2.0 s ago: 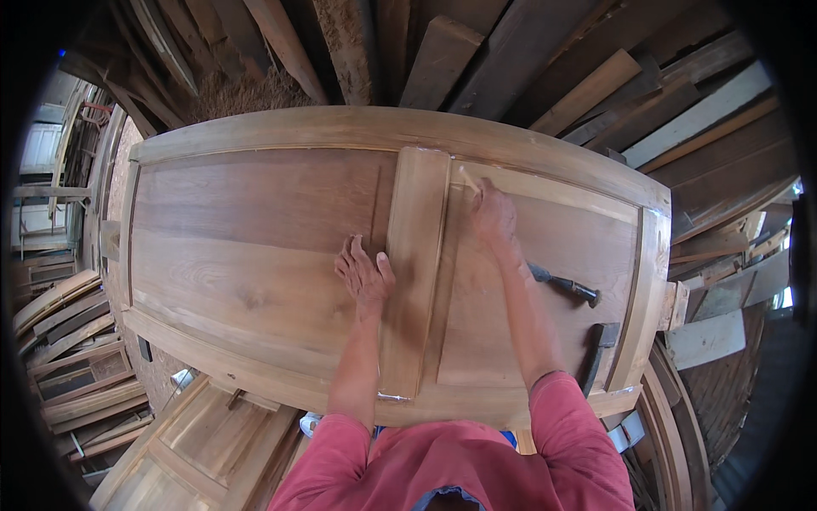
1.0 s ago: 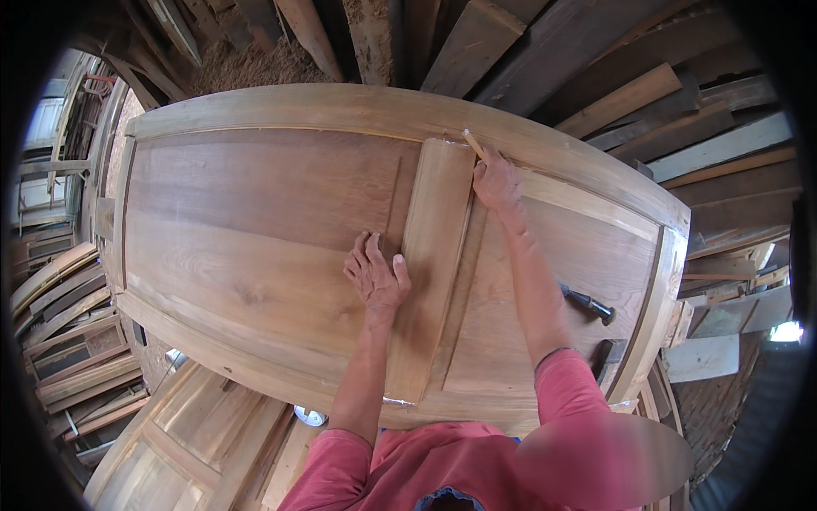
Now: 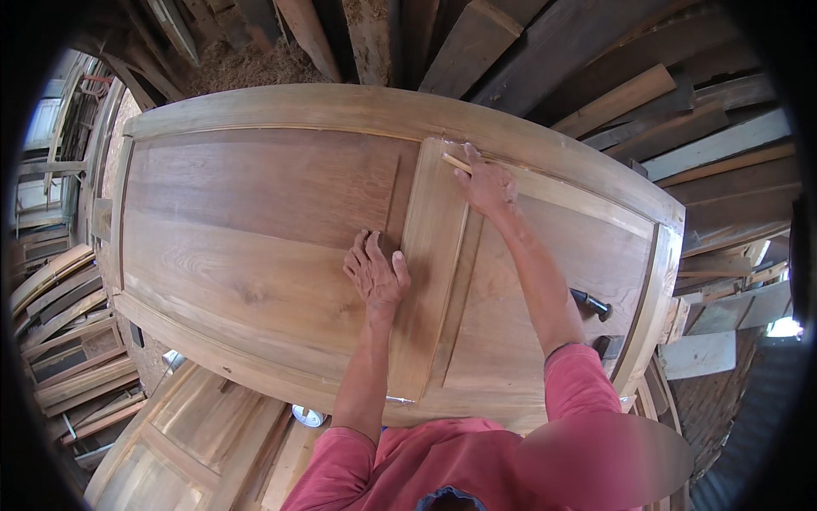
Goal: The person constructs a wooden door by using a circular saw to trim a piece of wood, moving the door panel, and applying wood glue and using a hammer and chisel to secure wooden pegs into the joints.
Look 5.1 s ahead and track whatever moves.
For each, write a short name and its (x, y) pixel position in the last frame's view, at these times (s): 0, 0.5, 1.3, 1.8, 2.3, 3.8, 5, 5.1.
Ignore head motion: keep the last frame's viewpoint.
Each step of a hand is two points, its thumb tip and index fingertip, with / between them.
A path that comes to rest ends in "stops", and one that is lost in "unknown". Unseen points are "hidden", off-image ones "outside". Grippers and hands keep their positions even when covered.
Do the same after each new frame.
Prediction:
small wooden stick: (458, 164) (476, 173) (572, 249) (626, 346) (586, 342) stops
wide steel chisel: (582, 299) (582, 299) (582, 299) (582, 299) (582, 299) (430, 447) (410, 447) (409, 447)
dark hatchet-shaped hammer: (604, 354) (604, 354) (604, 354) (604, 354) (594, 377) (499, 508) (390, 506) (388, 493)
left hand: (398, 255)/(373, 231) (398, 252)/(376, 229) (388, 246)/(371, 228) (381, 237)/(361, 221) (574, 310)/(590, 288) (426, 443)/(438, 442) (400, 444)/(415, 447) (401, 444)/(415, 446)
right hand: (459, 173)/(472, 148) (476, 185)/(483, 167) (566, 262)/(572, 250) (612, 349)/(617, 337) (580, 380)/(595, 366) (509, 486)/(510, 484) (404, 489)/(398, 483) (401, 479)/(394, 475)

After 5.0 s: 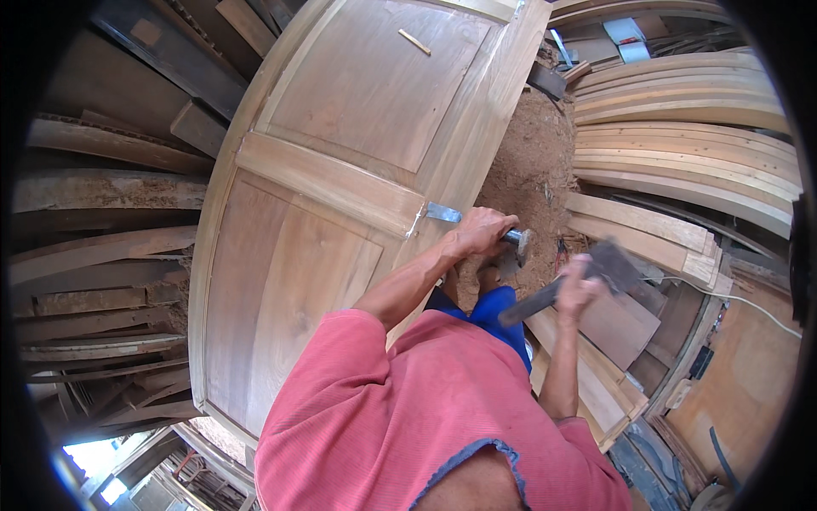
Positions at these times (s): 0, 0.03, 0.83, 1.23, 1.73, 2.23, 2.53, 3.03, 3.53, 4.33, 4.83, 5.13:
wide steel chisel: (476, 225) (475, 226) (466, 251) (466, 250) (434, 283) (417, 283) (390, 262) (427, 275) (287, 142) (262, 130) stops
dark hatchet-shaped hammer: (578, 284) (561, 279) (606, 287) (553, 283) (524, 288) (546, 257) (548, 230) (553, 164) (414, 131) (335, 109) (315, 119) (314, 144)
left hand: (500, 244)/(509, 229) (500, 244)/(508, 229) (487, 268)/(498, 254) (488, 266)/(497, 252) (458, 305)/(472, 279) (453, 283)/(450, 254) (414, 248)/(402, 236) (452, 260)/(445, 227) (316, 138)/(316, 128) (287, 125)/(281, 115) stops
right hand: (566, 258)/(562, 267) (551, 258)/(551, 268) (606, 266)/(605, 264) (539, 275)/(541, 278) (509, 289)/(514, 289) (529, 256)/(533, 260) (532, 234)/(538, 238) (537, 169)/(544, 174) (418, 139)/(415, 138) (347, 126)/(352, 116) (321, 131)/(329, 117) (312, 162)/(322, 160)

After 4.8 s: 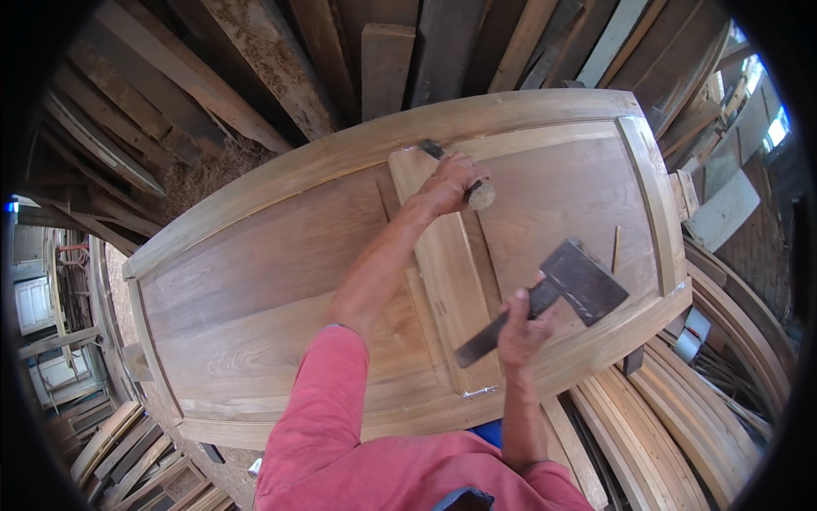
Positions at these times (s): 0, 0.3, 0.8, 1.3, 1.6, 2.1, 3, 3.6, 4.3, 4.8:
wide steel chisel: (453, 171) (453, 170) (436, 177) (431, 174) (434, 175) (358, 177) (386, 264) (370, 451) (366, 442) (365, 444)
dark hatchet-shaped hammer: (541, 299) (499, 279) (506, 281) (470, 260) (493, 281) (495, 319) (505, 315) (493, 303) (498, 286) (496, 315)
left hand: (476, 197)/(486, 181) (474, 198)/(484, 186) (459, 206)/(467, 198) (452, 204)/(464, 188) (452, 203)/(467, 189) (387, 195)/(393, 147) (426, 274)/(426, 266) (388, 440)/(346, 420) (388, 426)/(348, 412) (393, 427)/(348, 414)
right hand: (522, 290)/(535, 278) (472, 275)/(477, 277) (488, 277)/(491, 277) (473, 263)/(485, 259) (470, 266)/(473, 268) (482, 321)/(486, 327) (488, 310)/(490, 316) (471, 296)/(477, 304) (477, 286)/(481, 291) (479, 373)/(480, 362)

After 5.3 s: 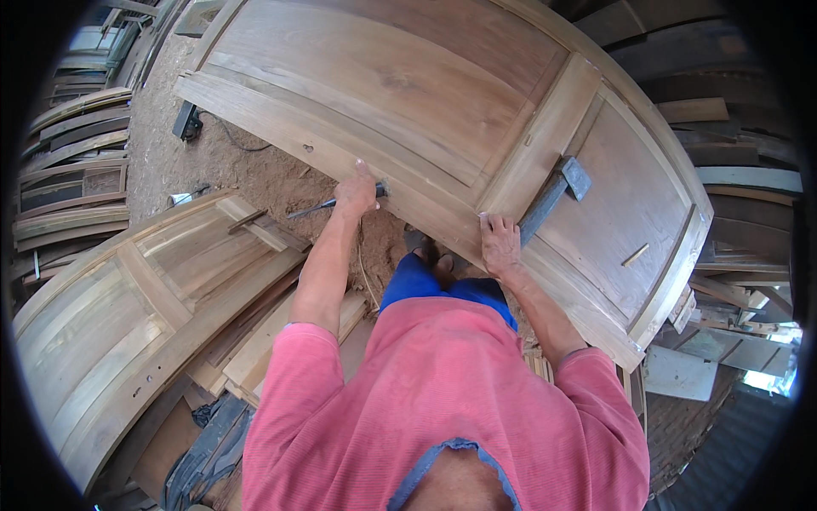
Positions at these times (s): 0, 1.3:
wide steel chisel: (337, 201) (489, 226)
left hand: (374, 206)/(353, 162) (490, 262)/(518, 245)
right hand: (487, 239)/(484, 215) (492, 203)/(472, 205)

